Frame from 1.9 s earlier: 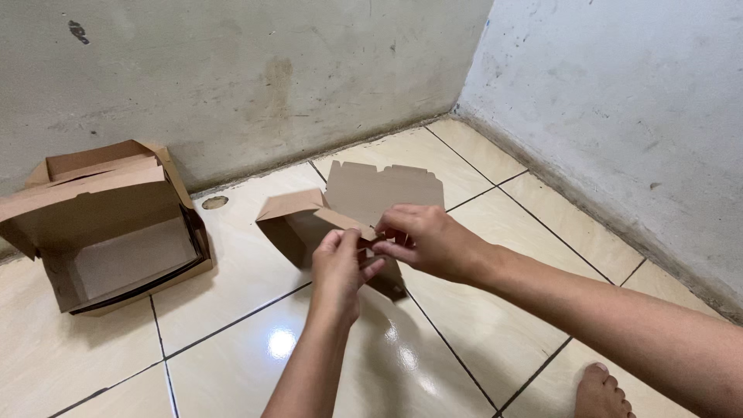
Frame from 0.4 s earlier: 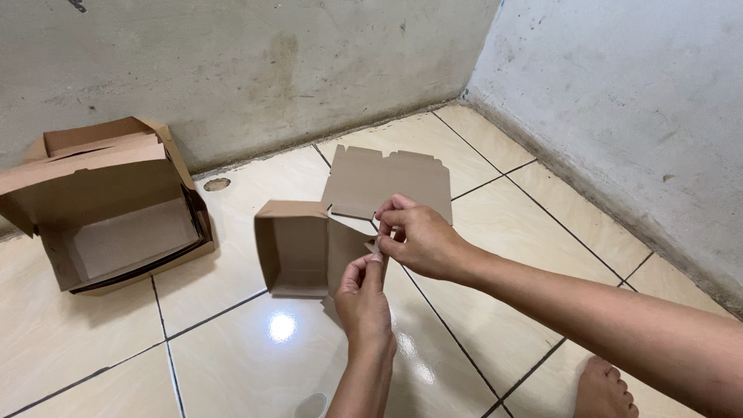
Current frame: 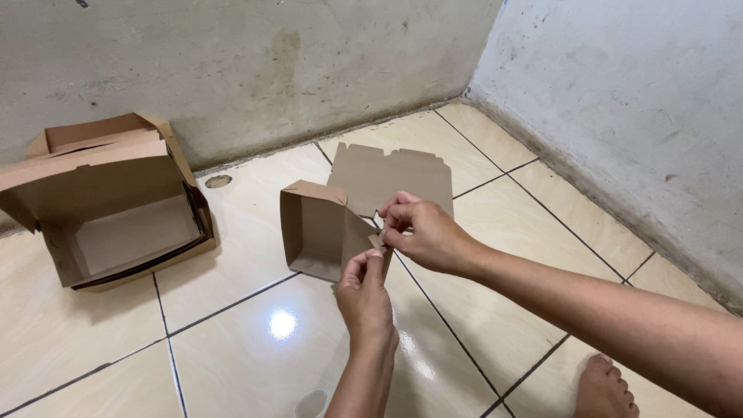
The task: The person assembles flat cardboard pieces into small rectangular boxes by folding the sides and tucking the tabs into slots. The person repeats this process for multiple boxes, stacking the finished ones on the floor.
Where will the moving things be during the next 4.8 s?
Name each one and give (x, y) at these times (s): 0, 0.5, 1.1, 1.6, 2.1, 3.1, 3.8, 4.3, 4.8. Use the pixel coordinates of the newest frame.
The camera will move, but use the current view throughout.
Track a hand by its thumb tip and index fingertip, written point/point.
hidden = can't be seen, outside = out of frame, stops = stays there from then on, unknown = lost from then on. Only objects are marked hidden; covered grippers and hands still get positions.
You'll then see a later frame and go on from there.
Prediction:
brown cardboard box with hinged lid: (332, 236) (313, 255) (313, 272) (325, 294) (353, 286) (378, 246) (395, 258) (398, 262) (400, 264)
left hand: (373, 251)/(383, 253) (374, 252)/(383, 251) (380, 249)/(385, 253) (385, 245)/(384, 241) (349, 230)/(365, 225) (325, 208)/(289, 209) (366, 213)/(369, 216) (373, 215)/(378, 218) (375, 216)/(383, 219)
right hand: (385, 233)/(393, 240) (382, 246)/(384, 247) (381, 252)/(393, 247) (391, 235)/(398, 227) (400, 223)/(406, 218) (394, 220)/(397, 172) (388, 203)/(390, 204) (387, 203)/(392, 209) (389, 203)/(395, 209)

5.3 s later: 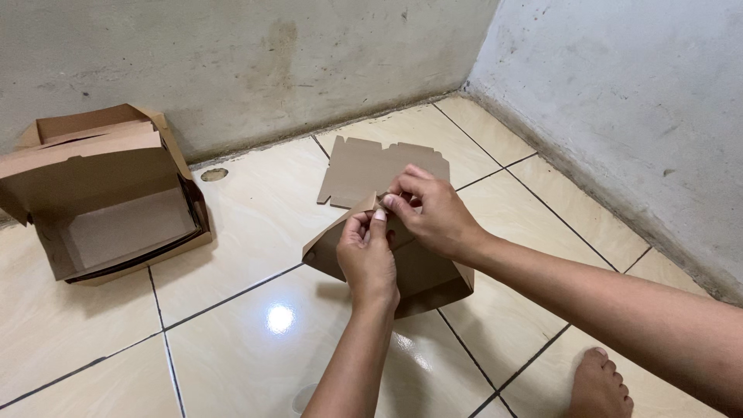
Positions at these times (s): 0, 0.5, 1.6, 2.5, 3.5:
brown cardboard box with hinged lid: (397, 258) (362, 236) (395, 264) (366, 254) (137, 216)
left hand: (379, 212)/(386, 218) (367, 199)/(374, 198) (393, 216)/(389, 203) (300, 215)/(305, 211) outside
right hand: (388, 199)/(393, 206) (384, 203)/(387, 195) (412, 184)/(421, 177) (414, 168)/(420, 179) (205, 195)/(214, 198)

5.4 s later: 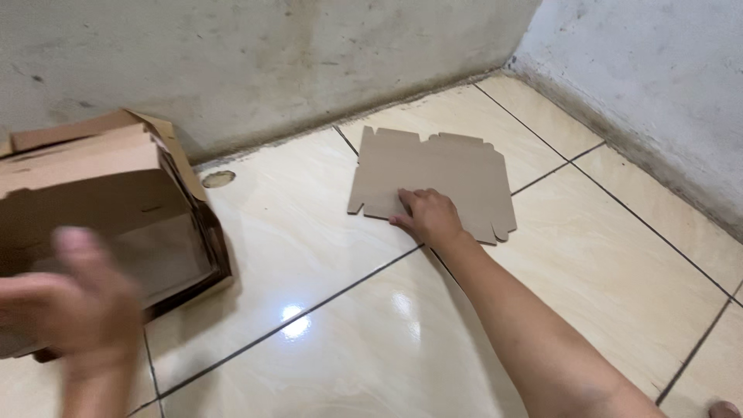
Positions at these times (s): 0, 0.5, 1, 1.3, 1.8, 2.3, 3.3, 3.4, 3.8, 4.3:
flat die-cut cardboard box blank: (432, 182) (441, 182) (362, 307) (336, 362) (345, 365) (341, 361) (312, 331) (294, 335) (299, 329) (380, 407)
left hand: (104, 242)/outside (375, 269)/(361, 251) (282, 271)/(279, 272) (272, 251)/(269, 265) outside/(338, 381) (337, 370)/(332, 368) (336, 344)/(317, 296) (318, 347)/(300, 301) (322, 346)/(307, 303) outside/(382, 369)
right hand: (391, 221)/(405, 200) (407, 209)/(406, 205) (348, 392)/(338, 339) outside/(373, 380) (387, 417)/(376, 382) (376, 369)/(381, 343) (376, 354)/(379, 306) (379, 350)/(381, 311) (353, 336)/(384, 289) (399, 285)/(398, 264)

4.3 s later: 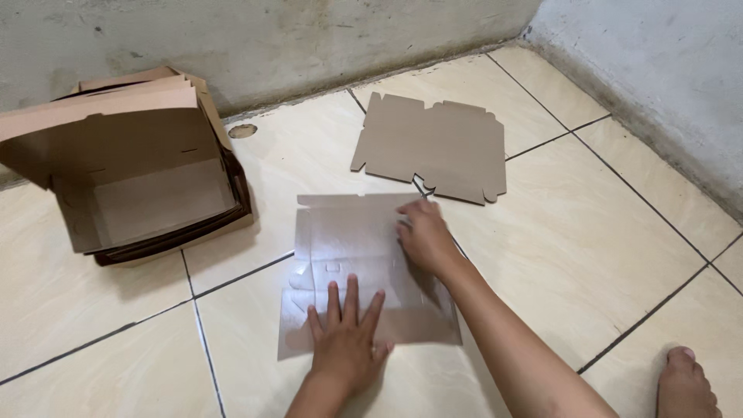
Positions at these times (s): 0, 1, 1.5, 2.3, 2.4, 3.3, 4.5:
flat die-cut cardboard box blank: (365, 274) (389, 290) (384, 301) (392, 299) (388, 300) (383, 307) (381, 305)
left hand: (390, 346)/(378, 293) (354, 215)/(360, 204) (367, 249)/(370, 225) (381, 282)/(379, 251) (402, 327)/(388, 288) (412, 317)/(388, 275) (369, 295)/(371, 261)
right hand: (399, 229)/(400, 212) (395, 212)/(390, 205) (390, 244)/(378, 220) (393, 227)/(408, 192) (384, 229)/(385, 202) (408, 267)/(396, 257) (396, 294)/(387, 255)

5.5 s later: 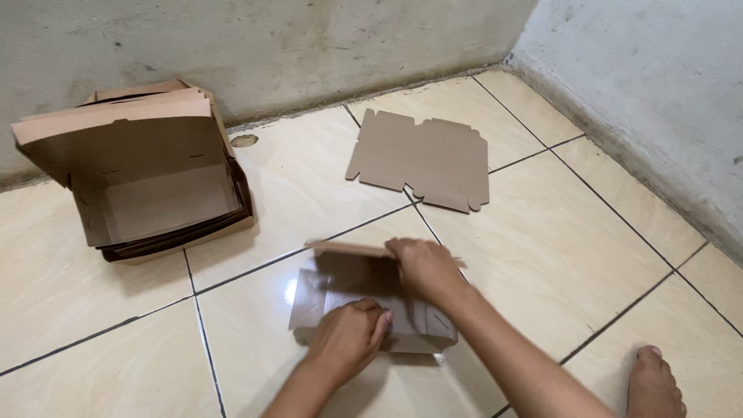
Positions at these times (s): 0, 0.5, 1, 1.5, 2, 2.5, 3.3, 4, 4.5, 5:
flat die-cut cardboard box blank: (374, 297) (368, 286) (365, 301) (364, 311) (365, 309) (365, 315) (376, 287) (416, 265) (404, 293) (414, 302)
left hand: (383, 317)/(374, 318) (389, 307)/(373, 277) (377, 369)/(366, 333) (375, 299)/(368, 262) (369, 301)/(358, 263) (327, 282)/(306, 255) (297, 254)/(303, 261) (321, 205)/(318, 195) (349, 311)/(319, 261) (362, 300)/(341, 265)
right hand: (405, 253)/(387, 245) (399, 249)/(392, 244) (393, 332)/(386, 319) (379, 364)/(372, 319) (383, 290)/(372, 262) (414, 289)/(412, 260) (372, 345)/(355, 294) (459, 231)/(461, 241) (465, 270)/(483, 256) (350, 231)/(344, 225)

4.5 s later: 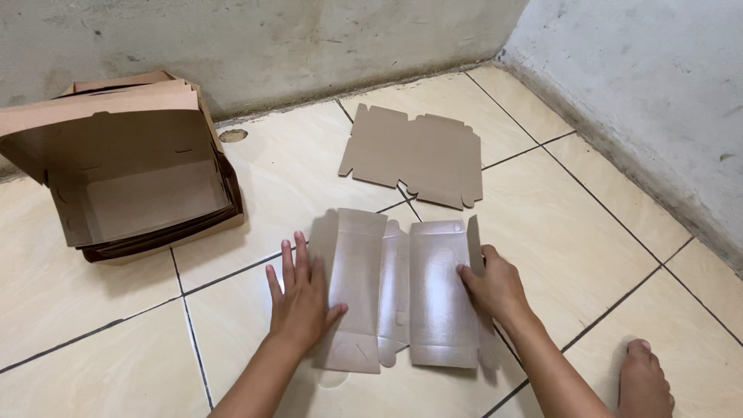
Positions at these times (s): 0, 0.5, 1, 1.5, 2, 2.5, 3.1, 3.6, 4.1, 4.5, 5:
flat die-cut cardboard box blank: (401, 290) (410, 299) (410, 298) (415, 297) (414, 300) (413, 299) (413, 299) (407, 306) (406, 306) (409, 306) (385, 315)
left hand: (344, 310)/(314, 258) (358, 298)/(337, 262) (360, 299)/(334, 255) (358, 304)/(334, 253) (358, 307)/(339, 246) (368, 302)/(342, 247) (367, 301)/(353, 243) (366, 308)/(350, 248) (367, 306)/(350, 246) (368, 306)/(350, 246) (349, 308)/(337, 247)
right hand: (461, 268)/(480, 253) (345, 228)/(339, 222) (349, 222)/(342, 223) (348, 257)/(337, 245) (357, 244)/(346, 235) (371, 249)/(372, 220) (375, 277)/(369, 255) (408, 266)/(388, 246) (411, 246)/(403, 237) (425, 257)/(410, 242) (417, 265)/(421, 239)

